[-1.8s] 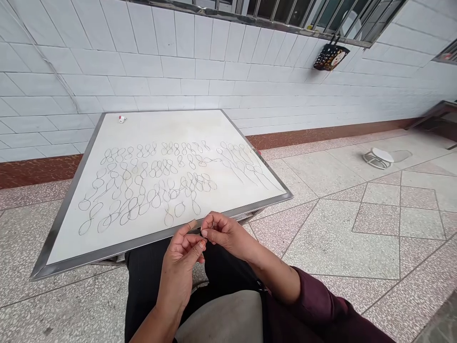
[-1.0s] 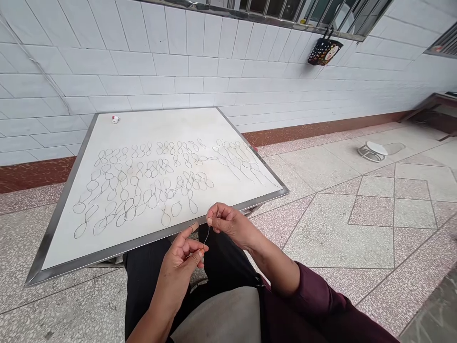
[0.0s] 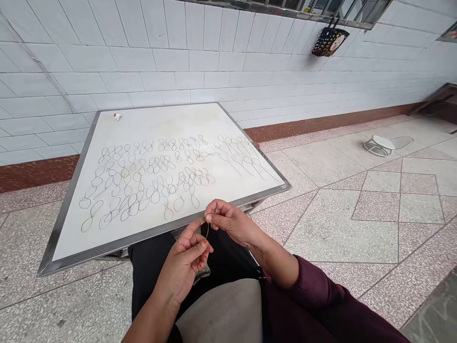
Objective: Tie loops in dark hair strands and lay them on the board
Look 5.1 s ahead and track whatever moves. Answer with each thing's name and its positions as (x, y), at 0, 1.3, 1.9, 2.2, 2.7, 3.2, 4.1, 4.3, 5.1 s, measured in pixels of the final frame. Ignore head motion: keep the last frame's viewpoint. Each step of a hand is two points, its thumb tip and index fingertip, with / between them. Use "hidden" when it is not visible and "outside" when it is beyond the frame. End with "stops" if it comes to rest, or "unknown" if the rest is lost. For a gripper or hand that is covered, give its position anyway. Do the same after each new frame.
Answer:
thin hair strand: (207, 232) (210, 232) (212, 231) (213, 231) (211, 231) (208, 228) (210, 243) (205, 234) (198, 231)
left hand: (210, 239)/(207, 220) (212, 247)/(209, 223) (211, 251)/(207, 228) (213, 253)/(208, 231) (210, 255)/(203, 232) (201, 250)/(192, 229) (196, 237)/(187, 221) (206, 235)/(196, 217) (199, 229)/(188, 214)
right hand: (206, 218)/(209, 216) (211, 213)/(213, 211) (213, 210)/(217, 209) (216, 208)/(219, 207) (215, 208)/(218, 207) (214, 206)/(218, 206) (206, 225)/(209, 216) (201, 233)/(204, 221) (197, 239)/(194, 220)

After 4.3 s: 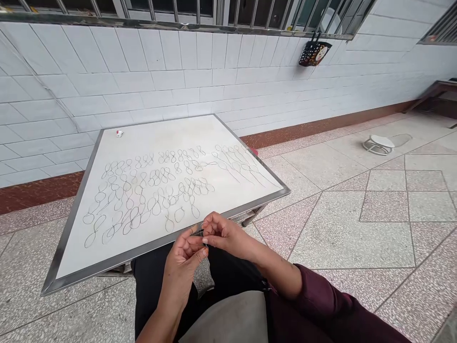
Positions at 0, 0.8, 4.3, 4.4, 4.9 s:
thin hair strand: hidden hidden (206, 167) (204, 180) (191, 226)
left hand: (206, 245)/(197, 226) (200, 239)/(189, 224) (187, 213)/(187, 210) (185, 211)/(181, 207) (183, 228)/(173, 218)
right hand: (201, 242)/(204, 230) (198, 248)/(195, 230) (211, 165)/(208, 167) (207, 178)/(205, 180) (201, 222)/(196, 228)

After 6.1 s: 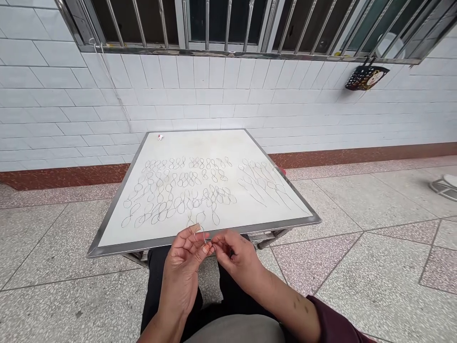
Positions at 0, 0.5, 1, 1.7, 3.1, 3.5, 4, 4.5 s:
thin hair strand: (205, 238) (209, 245) (212, 243) (213, 246) (210, 245) stops
left hand: (208, 243)/(199, 228) (204, 242)/(196, 231) (212, 247)/(204, 232) (212, 245)/(209, 231) (212, 244)/(212, 233) (209, 244)/(209, 232) stops
right hand: (218, 248)/(213, 248) (214, 248)/(212, 250) (214, 242)/(214, 247) stops

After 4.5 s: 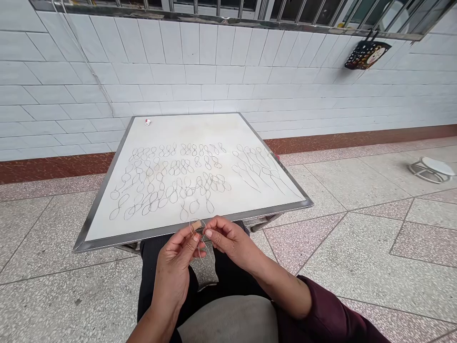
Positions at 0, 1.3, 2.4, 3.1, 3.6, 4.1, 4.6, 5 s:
thin hair strand: (201, 238) (213, 247) (201, 239) (202, 237) (203, 239) (194, 239) (183, 238) (180, 234)
left hand: (200, 234)/(199, 225) (196, 256)/(190, 236) (201, 240)/(190, 222) (200, 237)/(192, 221) (201, 237)/(192, 221) (191, 230)/(181, 218) (180, 229)/(168, 215) (179, 228)/(167, 217)
right hand: (205, 232)/(207, 236) (213, 219)/(216, 223) (201, 238)/(205, 238) (202, 232)/(204, 237) (202, 231)/(206, 237) (195, 243)/(198, 245) (192, 253)/(183, 250) (193, 254)/(186, 252)

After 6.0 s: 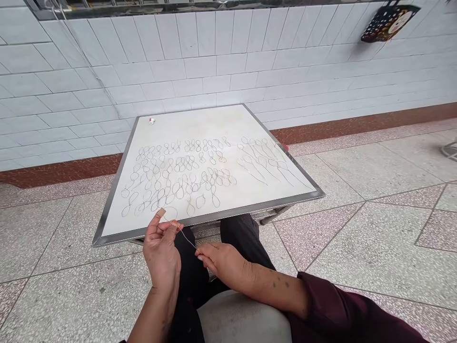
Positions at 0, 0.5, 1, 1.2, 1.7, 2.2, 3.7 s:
thin hair strand: (183, 232) (189, 225) (194, 227) (210, 230) (221, 247) (220, 250) (196, 229)
left hand: (177, 219)/(165, 211) (185, 218)/(171, 208) (190, 220)/(178, 210) (207, 227)/(193, 213) (215, 233)/(203, 217) (213, 232)/(202, 218) (189, 210)/(175, 202)
right hand: (199, 257)/(196, 258) (198, 239)/(191, 241) (205, 245)/(203, 245) (212, 225)/(209, 221) (216, 226)/(208, 220) (214, 223)/(207, 220) (209, 252)/(215, 259)

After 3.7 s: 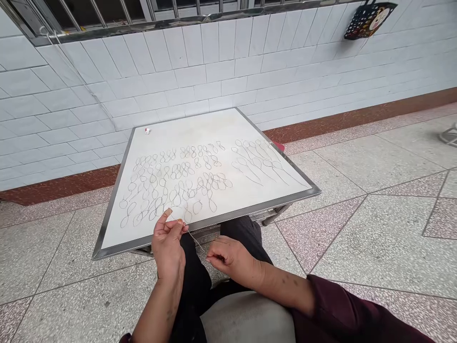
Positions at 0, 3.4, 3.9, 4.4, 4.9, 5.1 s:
thin hair strand: (191, 235) (224, 134) (224, 138) stops
thin hair strand: hidden hidden (219, 146) (206, 172) (203, 212) (207, 222)
right hand: (207, 258)/(213, 264) (224, 142)/(226, 139) (218, 147)/(220, 145) (206, 167)/(206, 170) (206, 212)/(204, 212) (207, 218)/(205, 219)

